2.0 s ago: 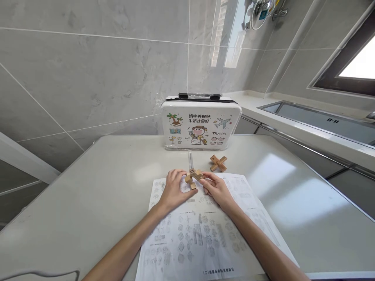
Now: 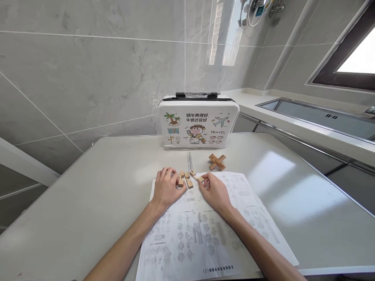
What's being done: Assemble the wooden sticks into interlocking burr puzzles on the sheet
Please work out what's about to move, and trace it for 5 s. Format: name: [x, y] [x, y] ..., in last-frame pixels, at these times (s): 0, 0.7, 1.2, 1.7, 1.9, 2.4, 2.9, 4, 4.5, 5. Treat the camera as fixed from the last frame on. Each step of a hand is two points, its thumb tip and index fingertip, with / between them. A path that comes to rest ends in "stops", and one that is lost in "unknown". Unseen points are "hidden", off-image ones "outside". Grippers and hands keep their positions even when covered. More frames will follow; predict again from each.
small wooden burr puzzle sticks: [187, 179] [188, 181] [188, 183] [182, 180] [169, 177] [165, 176] [165, 179] [159, 179] stops
wooden cross puzzle: [217, 162] [217, 162] [217, 162] [217, 162] [217, 162] [217, 162] [217, 162] [216, 162] [215, 163] [196, 176]
left hand: [182, 182]/[179, 185] [191, 193]/[188, 177] [196, 191]/[190, 176] [188, 187]/[184, 173] [177, 183]/[172, 170] [172, 182]/[169, 170] [173, 183]/[172, 168] [186, 195]/[190, 193] [185, 195]/[190, 192] [188, 192]/[181, 173]
right hand: [200, 182]/[203, 182] [200, 183]/[203, 186] [195, 185]/[195, 184] [196, 184]/[194, 187] [197, 183]/[194, 187] [198, 184]/[196, 190] [200, 178]/[199, 181] [220, 165]/[218, 166] [213, 168]/[213, 172] [197, 188]/[198, 197]

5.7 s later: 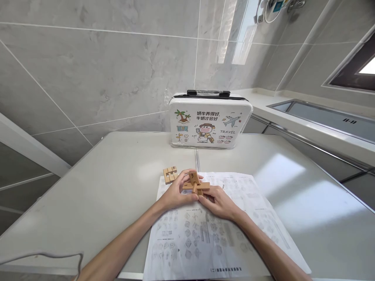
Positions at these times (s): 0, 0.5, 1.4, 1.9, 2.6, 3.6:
wooden cross puzzle: [196, 185] [196, 184] [193, 191] [192, 189] [204, 172] [201, 176]
flat slotted wooden piece: hidden hidden [201, 192] [183, 171] [186, 177] hidden
left hand: [199, 200]/[198, 173] [202, 201]/[201, 177] [202, 210]/[201, 181] [178, 177]/[181, 162] [193, 188]/[186, 167] [194, 185]/[198, 178]
right hand: [199, 196]/[203, 205] [198, 195]/[202, 203] [197, 203]/[203, 210] [196, 198]/[203, 207] [204, 182]/[202, 191] [202, 185]/[201, 196]

